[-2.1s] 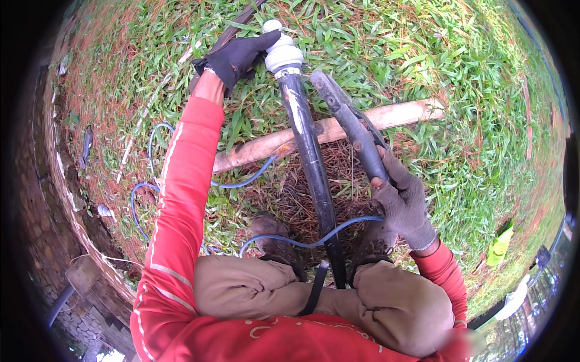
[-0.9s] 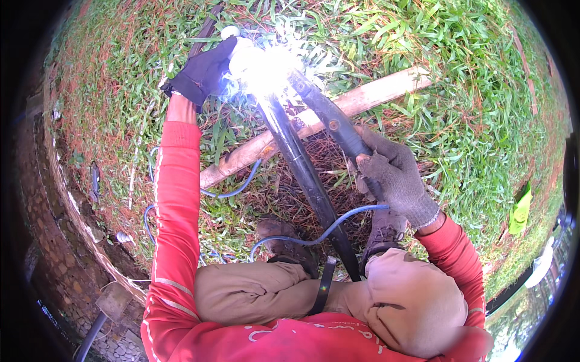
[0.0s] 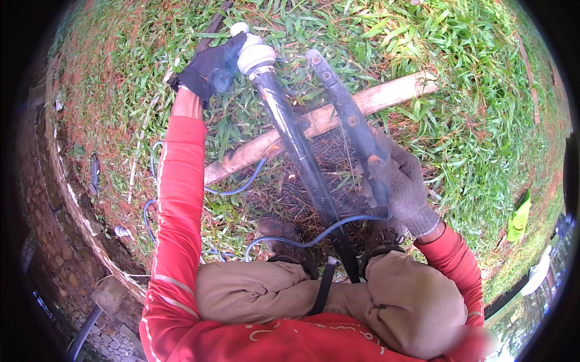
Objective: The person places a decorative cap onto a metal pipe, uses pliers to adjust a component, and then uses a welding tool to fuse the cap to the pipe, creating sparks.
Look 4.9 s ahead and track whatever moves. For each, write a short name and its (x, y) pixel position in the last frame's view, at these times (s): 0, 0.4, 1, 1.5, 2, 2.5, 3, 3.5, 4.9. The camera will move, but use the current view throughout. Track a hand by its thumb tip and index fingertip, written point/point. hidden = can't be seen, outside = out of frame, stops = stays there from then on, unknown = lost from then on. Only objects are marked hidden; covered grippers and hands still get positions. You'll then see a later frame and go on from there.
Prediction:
black welding electrode holder: (353, 124) (341, 129) (341, 132) (338, 129) (344, 128) (341, 129) (343, 119) (334, 120) (337, 121)
left hand: (240, 39)/(248, 36) (244, 39)/(248, 50) (234, 42)/(246, 39) (239, 37)/(238, 56) (242, 35)/(243, 54) (242, 35)/(248, 47) (249, 39)/(253, 46) (247, 37)/(252, 43) (249, 38)/(251, 53)
right hand: (370, 160)/(364, 133) (363, 166)/(360, 137) (362, 167)/(358, 137) (360, 163)/(355, 135) (365, 164)/(364, 133) (364, 165)/(361, 134) (371, 169)/(369, 130) (362, 175)/(363, 133) (362, 171)/(363, 131)

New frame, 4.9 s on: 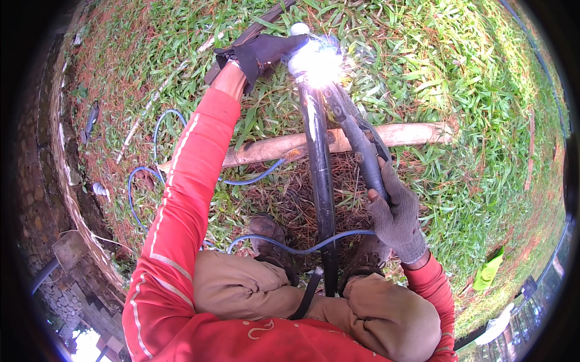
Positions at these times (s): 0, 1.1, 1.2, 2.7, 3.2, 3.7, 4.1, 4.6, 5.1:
black welding electrode holder: (361, 145) (366, 142) (366, 142) (398, 133) (317, 143) (313, 137) stops
left hand: (298, 40)/(291, 55) (303, 38)/(295, 48) (303, 38)/(297, 47) (264, 54)/(271, 53) (322, 204)/(348, 190) (325, 180)/(345, 165) (317, 174)/(343, 163) (311, 174)/(342, 162) (320, 169)/(344, 159)
right hand: (373, 195)/(381, 160) (382, 196)/(386, 160) (382, 196)/(386, 160) (417, 211)/(431, 160) (370, 225)/(336, 172) (356, 210)/(324, 155) (356, 208)/(329, 151) (354, 209)/(331, 152) (351, 206)/(331, 149)

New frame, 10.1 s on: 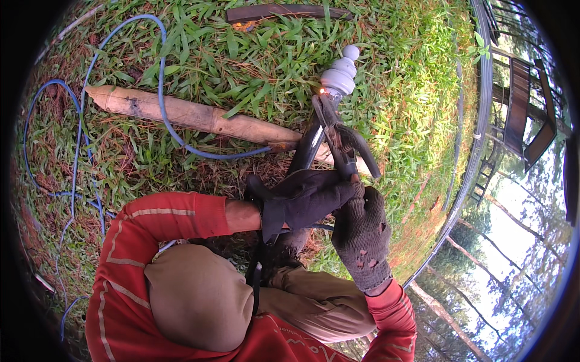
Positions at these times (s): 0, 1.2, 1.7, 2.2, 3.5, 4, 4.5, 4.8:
black welding electrode holder: (340, 146) (339, 145) (330, 154) (342, 145) (403, 205) (331, 239) (342, 237) (357, 242)
long thin welding electrode rod: hidden hidden hidden hidden hidden (338, 178) (314, 136) (351, 204)
left hand: (352, 191)/(355, 183) (348, 196)/(353, 188) (339, 202)/(345, 191) (349, 193)/(356, 182) (271, 214)/(265, 220) (298, 242)/(306, 229) (296, 176)/(298, 172) (344, 206)/(351, 194)
right hand: (347, 214)/(360, 175) (342, 214)/(358, 173) (336, 219)/(349, 180) (344, 209)/(357, 170) (394, 240)/(399, 227) (316, 274)/(314, 271) (321, 253)/(323, 250) (339, 251)/(353, 247)

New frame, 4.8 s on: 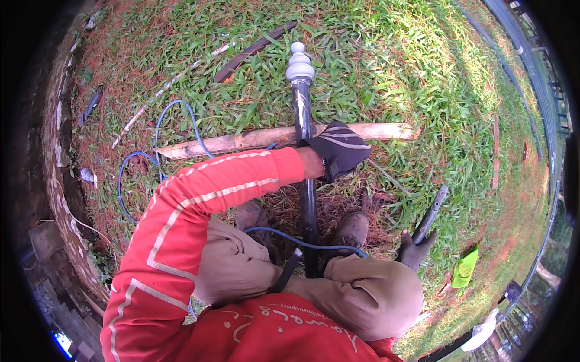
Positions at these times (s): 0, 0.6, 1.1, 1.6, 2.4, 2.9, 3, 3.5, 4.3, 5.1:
black welding electrode holder: (429, 217) (409, 197) (400, 194) (462, 190) (412, 218) (387, 212) (388, 214) (386, 214) (388, 215) (409, 174)
long thin welding electrode rod: (376, 167) (320, 85) (337, 102) (422, 145) (335, 148) (321, 159) (324, 162) (321, 161) (323, 159) (338, 105)
left hand: (357, 166)/(361, 153) (319, 72)/(329, 81) (336, 89)/(344, 96) (415, 109)/(421, 120) (366, 239)/(408, 192) (364, 233)/(414, 210) (383, 220)/(414, 207) (410, 233)/(432, 210) (397, 214)/(421, 207) (437, 231)/(441, 205)
right hand: (408, 232)/(428, 226) (406, 207)/(432, 196) (404, 207)/(426, 193) (432, 211)/(470, 194) (416, 250)/(446, 214) (404, 244)/(411, 216) (404, 244)/(412, 215) (405, 246)/(413, 217) (407, 247)/(410, 218) (423, 214)/(445, 180)

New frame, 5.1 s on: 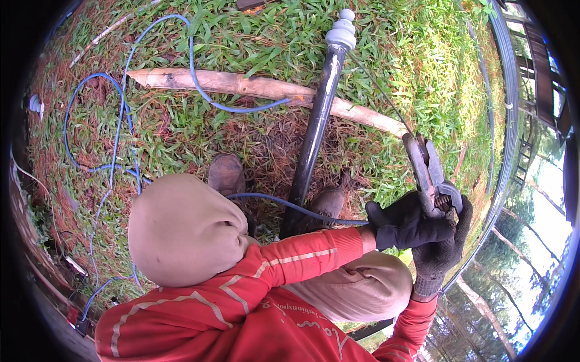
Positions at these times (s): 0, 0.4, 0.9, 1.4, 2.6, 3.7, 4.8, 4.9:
black welding electrode holder: (430, 181) (425, 173) (428, 175) (422, 170) (421, 169) (445, 153) (478, 188) (482, 195)
left hand: (449, 233)/(451, 214) (445, 215)/(447, 202) (445, 218)/(446, 203) (441, 217)/(446, 194) (446, 215)/(446, 202) (444, 216)/(441, 172) (381, 129)/(398, 126) (367, 102)/(397, 109)
right hand: (431, 216)/(455, 195) (420, 211)/(440, 193) (433, 212)/(449, 191) (416, 212)/(436, 194) (418, 210)/(437, 191) (433, 186)/(440, 172) (444, 208)/(472, 192) (444, 210)/(471, 198)

